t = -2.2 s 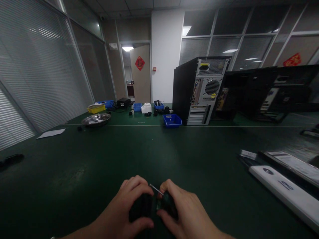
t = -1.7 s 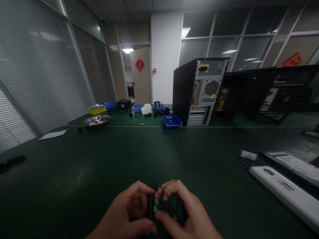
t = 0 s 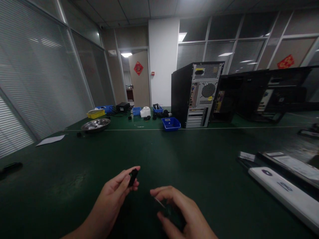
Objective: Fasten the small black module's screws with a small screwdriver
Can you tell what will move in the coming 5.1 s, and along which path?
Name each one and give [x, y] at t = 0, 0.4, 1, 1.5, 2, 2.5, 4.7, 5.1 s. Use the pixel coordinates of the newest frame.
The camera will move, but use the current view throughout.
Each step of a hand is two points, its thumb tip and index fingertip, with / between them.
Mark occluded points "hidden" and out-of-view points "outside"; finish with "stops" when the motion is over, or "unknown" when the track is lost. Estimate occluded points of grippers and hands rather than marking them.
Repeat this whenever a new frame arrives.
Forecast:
small green-handled screwdriver: [169, 212] [170, 201] [170, 200] [166, 204] [166, 206] [165, 208] [163, 202] [164, 202]
small black module housing: [133, 178] [139, 186] [144, 194] [143, 194] [141, 194] [143, 197] [139, 184] [143, 188]
left hand: [135, 173]/[139, 169] [138, 180]/[147, 179] [147, 199]/[151, 191] [146, 197]/[151, 192] [145, 199]/[151, 193] [146, 196]/[152, 194] [140, 184]/[146, 182] [141, 184]/[147, 177]
right hand: [164, 217]/[154, 205] [162, 206]/[161, 206] [163, 205]/[161, 206] [164, 209]/[149, 196] [163, 212]/[148, 199] [161, 213]/[148, 198] [161, 211]/[150, 200] [164, 210]/[153, 193]

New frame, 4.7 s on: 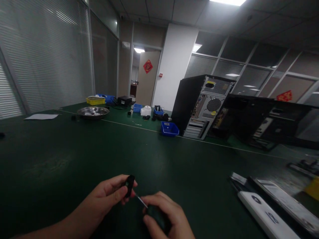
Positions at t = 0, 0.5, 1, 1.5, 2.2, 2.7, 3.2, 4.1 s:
small green-handled screwdriver: [151, 210] [152, 210] [149, 213] [151, 213] [153, 214] [152, 219] [150, 220] [155, 219]
small black module housing: [130, 185] [133, 190] [131, 193] [129, 196] [132, 196] [131, 200] [129, 201] [133, 201]
small green circuit board: hidden hidden [130, 193] [130, 196] [130, 195] [130, 200] [128, 200] [131, 200]
left hand: [130, 186]/[136, 185] [133, 186]/[139, 179] [134, 199]/[139, 192] [133, 202]/[140, 195] [137, 201]/[140, 196] [135, 206]/[140, 199] stops
right hand: [146, 220]/[138, 205] [150, 219]/[143, 199] [149, 220]/[138, 206] [148, 222]/[138, 208] [147, 222]/[138, 211] stops

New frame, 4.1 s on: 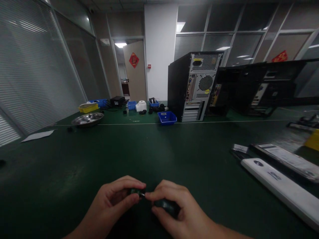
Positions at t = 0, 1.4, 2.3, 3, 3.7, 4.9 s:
small green-handled screwdriver: [161, 204] [159, 206] [162, 196] [160, 199] [161, 202] [161, 204]
small black module housing: [138, 193] [136, 193] [136, 188] [140, 184] [137, 192] [139, 198]
left hand: [140, 196]/[145, 191] [141, 198]/[143, 191] [140, 188]/[137, 184] [139, 187]/[143, 177] [139, 193]/[146, 187] [140, 199]/[148, 194]
right hand: [155, 210]/[144, 202] [155, 212]/[143, 201] [156, 202]/[147, 190] [155, 204]/[144, 192] [154, 208]/[143, 196] [153, 210]/[144, 198]

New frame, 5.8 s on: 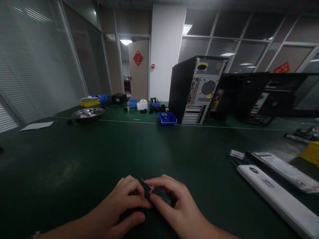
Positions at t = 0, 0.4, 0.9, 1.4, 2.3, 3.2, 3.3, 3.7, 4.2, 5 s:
small green-handled screwdriver: [159, 193] [166, 184] [160, 191] [169, 190] [161, 209] [166, 190] [162, 191] [157, 194] [157, 196] [158, 201]
small black module housing: [132, 214] [133, 217] [130, 199] [142, 195] [141, 203] [126, 170] [132, 177] [137, 182] [133, 182] [134, 189]
small green circuit board: [149, 197] [155, 198] [154, 197] [151, 193] [147, 205] [140, 190] [139, 189] [137, 184] [134, 183] [134, 189]
left hand: [144, 217]/[153, 214] [147, 235]/[140, 205] [138, 206]/[146, 189] [146, 209]/[150, 183] [148, 219]/[152, 196] [129, 169]/[136, 163] [132, 172]/[141, 166] [137, 185]/[142, 179] [135, 184]/[139, 180] [141, 190]/[143, 187]
right hand: [152, 196]/[145, 186] [162, 189]/[156, 186] [161, 207]/[152, 196] [153, 201]/[161, 196] [149, 217]/[151, 217] [159, 194]/[156, 196] [156, 196]/[153, 190] [153, 200]/[141, 190] [154, 200]/[141, 190] [154, 205]/[140, 195]

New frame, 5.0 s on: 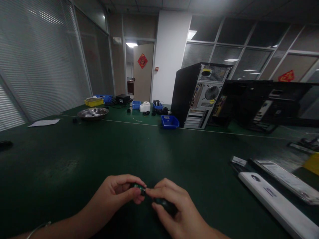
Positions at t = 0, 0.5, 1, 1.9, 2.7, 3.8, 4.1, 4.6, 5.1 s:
small green-handled screwdriver: [160, 202] [160, 198] [161, 196] [158, 201] [164, 190] [162, 195] [163, 193] stops
small black module housing: [138, 189] [138, 181] [140, 180] [138, 188] [137, 204] [138, 205] [143, 215] stops
small green circuit board: [139, 189] [139, 185] [139, 182] [138, 188] [146, 207] hidden hidden hidden [141, 190]
left hand: [145, 190]/[147, 187] [142, 182]/[141, 177] [139, 185]/[147, 175] [140, 188]/[147, 192] [147, 211]/[151, 213] [147, 219]/[154, 202] outside/[149, 201] [121, 207]/[128, 207] [143, 189]/[143, 187]
right hand: [157, 206]/[144, 195] [157, 204]/[145, 192] [157, 201]/[146, 188] [156, 206]/[144, 196] [160, 193]/[152, 180] [159, 201]/[152, 196] [159, 199]/[153, 194] stops

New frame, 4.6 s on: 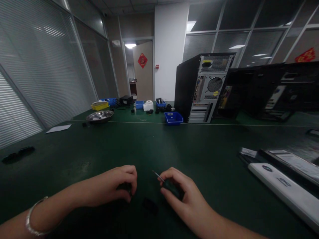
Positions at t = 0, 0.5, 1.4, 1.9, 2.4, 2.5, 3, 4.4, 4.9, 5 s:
small green-handled screwdriver: [168, 185] [168, 185] [171, 183] [169, 186] [166, 193] [165, 193] [163, 195] [164, 199] stops
small black module housing: [150, 206] [150, 206] [150, 206] [150, 206] [147, 199] [146, 199] [143, 200] [146, 200] [150, 197] [150, 198]
small green circuit board: hidden [147, 183] [154, 190] [159, 191] [156, 199] stops
left hand: [130, 199]/[136, 199] [149, 182]/[149, 181] [150, 199]/[155, 189] [148, 213]/[155, 196] [154, 211]/[156, 197] [154, 208]/[156, 202] [153, 206]/[155, 205] [159, 223]/[162, 189] [157, 220]/[156, 190] [157, 222]/[155, 191]
right hand: [164, 191]/[158, 186] [164, 189]/[159, 185] [158, 188]/[161, 186] [160, 191]/[161, 190] [160, 203]/[158, 198] [160, 202]/[157, 198] [158, 202]/[155, 199] [159, 209]/[154, 201] stops

